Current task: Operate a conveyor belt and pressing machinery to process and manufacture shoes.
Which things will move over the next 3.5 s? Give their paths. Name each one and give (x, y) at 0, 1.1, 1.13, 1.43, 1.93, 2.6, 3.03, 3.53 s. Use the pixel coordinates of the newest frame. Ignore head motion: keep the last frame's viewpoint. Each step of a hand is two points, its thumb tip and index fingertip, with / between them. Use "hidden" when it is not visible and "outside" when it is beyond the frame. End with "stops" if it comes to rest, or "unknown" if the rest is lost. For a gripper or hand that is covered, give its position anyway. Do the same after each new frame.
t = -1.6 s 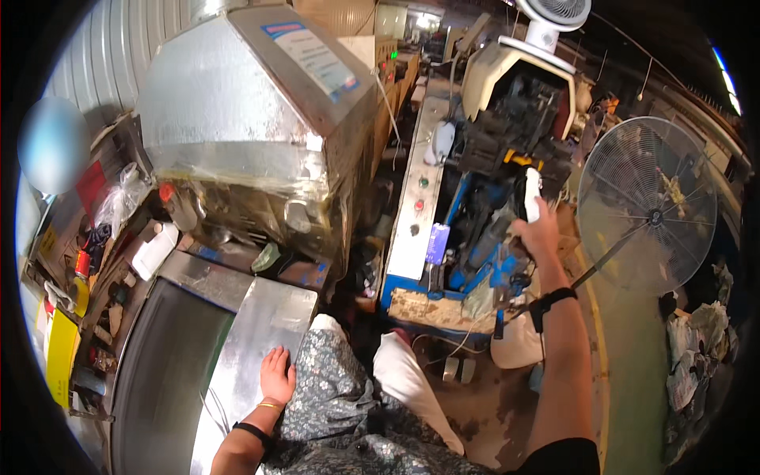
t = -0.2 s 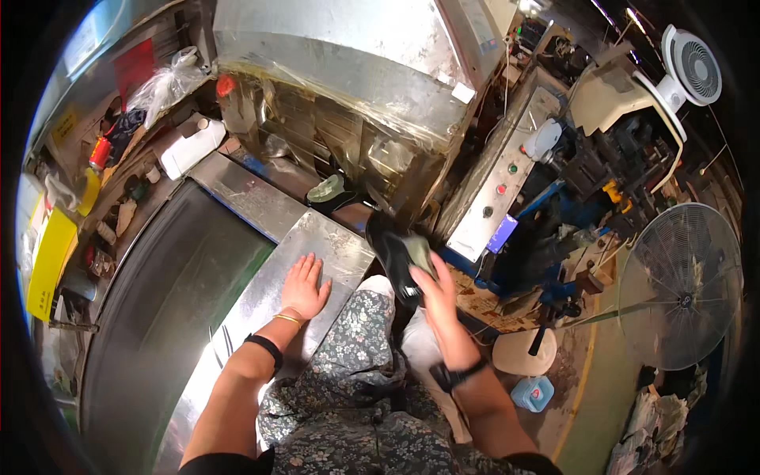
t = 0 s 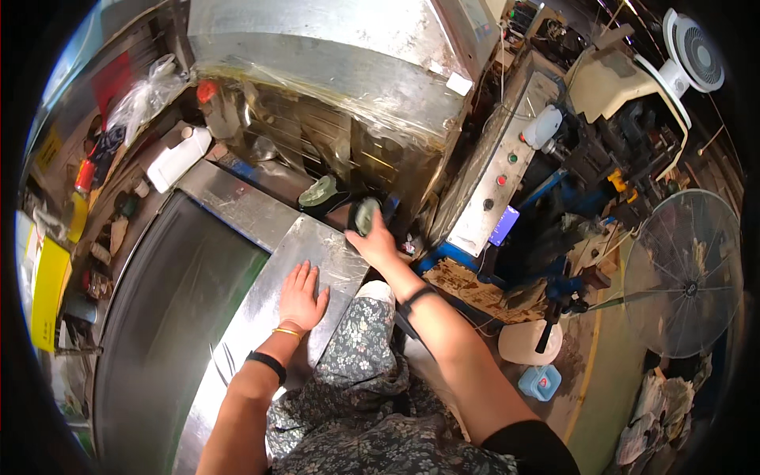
black shoe on green last with white insole: (366, 217) (352, 208) stops
black shoe on green last with white insole: hidden (146, 450) (146, 450) (141, 438) (143, 434) (141, 428) (139, 425) (133, 393)
left hand: (325, 291)/(314, 269) (202, 371)/(188, 355) (181, 379)/(165, 364) (162, 419)/(143, 417) (160, 395)/(159, 391) (150, 422)/(149, 432) (129, 419)/(141, 419) (147, 409)/(138, 415)
right hand: (348, 233)/(379, 205) (338, 400)/(328, 390) (337, 401)/(327, 391) (342, 401)/(333, 391) (342, 395)/(335, 386) (345, 395)/(338, 387) (340, 396)/(334, 388) (337, 392)/(333, 386)

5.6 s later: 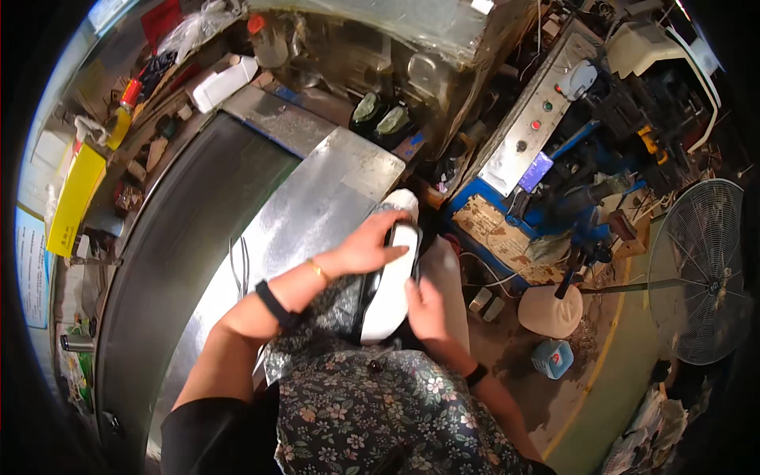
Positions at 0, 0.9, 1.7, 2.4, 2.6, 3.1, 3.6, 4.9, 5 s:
black shoe on green last with white insole: (389, 283) (387, 286) (365, 278) (371, 275) (375, 278) (331, 267) (566, 216) (650, 179) (650, 176)
left hand: (407, 248)/(409, 212) (380, 261)/(381, 224) (361, 235)/(346, 245) (355, 194)/(388, 207) (391, 200)/(392, 210) (316, 210)/(331, 213) (383, 292)/(386, 274) (388, 280)/(393, 270) (389, 281)/(393, 271)
right hand: (409, 282)/(409, 272) (399, 280)/(401, 258) (370, 266)/(386, 256) (421, 235)/(403, 244) (403, 204)/(401, 209) (337, 307)/(353, 257) (568, 271)/(585, 240) (627, 198)/(646, 181) (628, 196)/(647, 179)

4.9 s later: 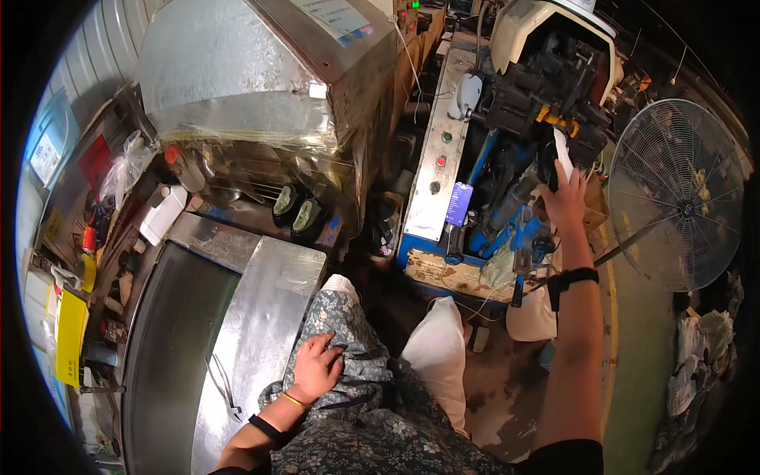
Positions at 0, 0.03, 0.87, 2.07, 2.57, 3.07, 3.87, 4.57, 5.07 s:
black shoe on green last with white insole: (558, 158) (558, 155) (562, 133) (559, 123) (559, 123) (556, 134) (449, 234) (258, 275) (259, 208)
left hand: (338, 361)/(339, 352) (339, 362)/(340, 352) (336, 362)/(336, 352) (336, 363)/(337, 352) (334, 364)/(336, 354) (333, 363)/(334, 354) (307, 330)/(328, 333) (235, 281)/(237, 284) (242, 193)/(238, 175)
right hand: (544, 188)/(558, 160) (545, 185)/(558, 158) (553, 153)/(564, 129) (557, 143)/(565, 119) (553, 143)/(563, 120) (546, 152)/(558, 130) (450, 304)/(478, 262) (306, 340)/(306, 334) (307, 330)/(306, 325)

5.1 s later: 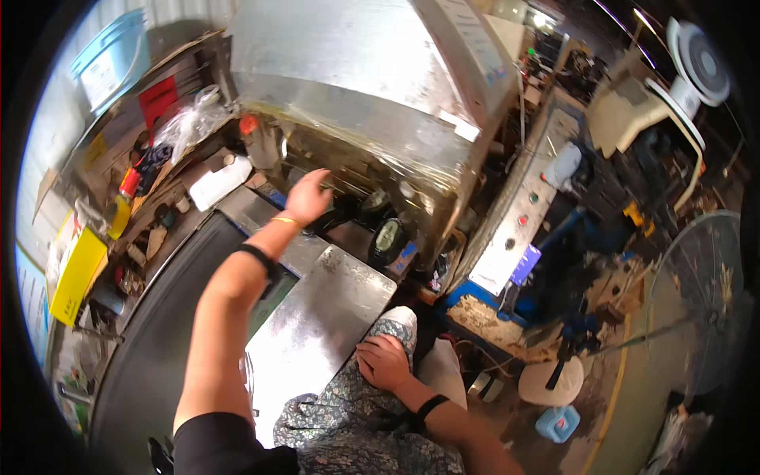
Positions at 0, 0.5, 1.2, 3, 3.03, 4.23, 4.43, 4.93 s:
black shoe on green last with white insole: (160, 456) hidden hidden (381, 435) (380, 433) (344, 413) (342, 411) (356, 410)
left hand: (321, 195)/(321, 174) (154, 413)/(147, 396) (179, 429)/(172, 419) (386, 379)/(377, 356) (384, 373)/(376, 351) (345, 356)/(335, 357) (341, 388)/(331, 368) (363, 325)/(372, 336)
right hand: (359, 358)/(359, 353) (352, 365)/(353, 359) (351, 367)/(350, 361) (392, 392)/(396, 378) (395, 386)/(396, 375) (358, 384)/(382, 360) (357, 391)/(375, 364) (381, 327)/(382, 324)

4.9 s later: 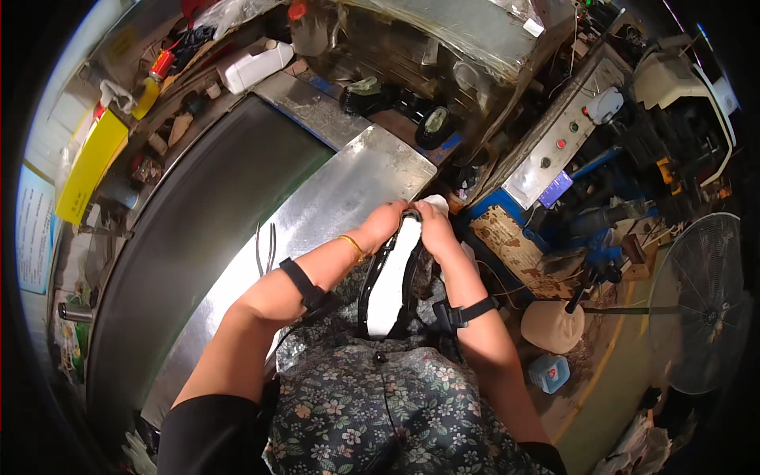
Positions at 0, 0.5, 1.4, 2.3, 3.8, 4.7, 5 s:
black shoe on green last with white insole: (392, 275) (364, 263) (656, 226) (653, 197) (664, 181) (671, 184) (674, 185)
left hand: (400, 200)/(406, 216) (348, 206)/(359, 212) (393, 299)/(405, 283) (400, 296)/(412, 280) (627, 419)/(660, 416) (542, 439)/(651, 419) (466, 430)/(570, 437)
right hand: (418, 205)/(417, 205) (364, 280)/(382, 236) (658, 213)/(669, 202) (640, 212)/(659, 198) (658, 191)/(674, 178) unknown

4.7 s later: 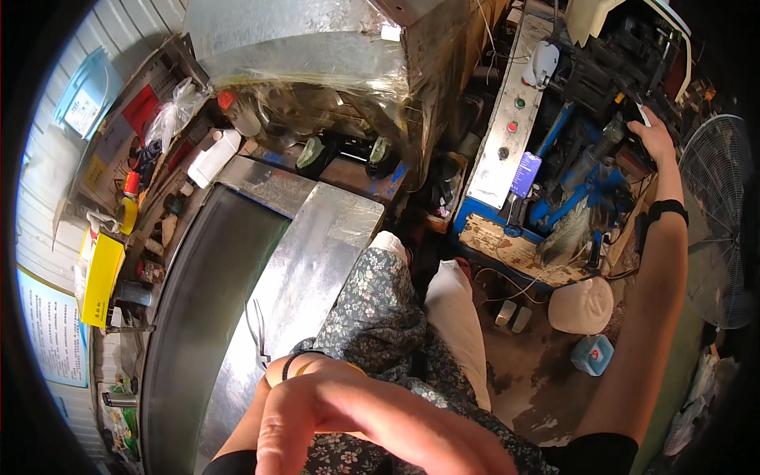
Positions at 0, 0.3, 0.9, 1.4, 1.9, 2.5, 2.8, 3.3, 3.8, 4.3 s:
black shoe on green last with white insole: (644, 119) (647, 119) (635, 140) (526, 211) (398, 355) (331, 158) stops
left hand: (249, 468)/outside (262, 454)/outside (288, 365)/(358, 352) (397, 289)/(417, 263) (350, 351)/(356, 319) (310, 340)/(305, 315) (273, 363)/(248, 377) (341, 321)/(326, 317) (379, 217)/(371, 195) (380, 222)/(369, 201)

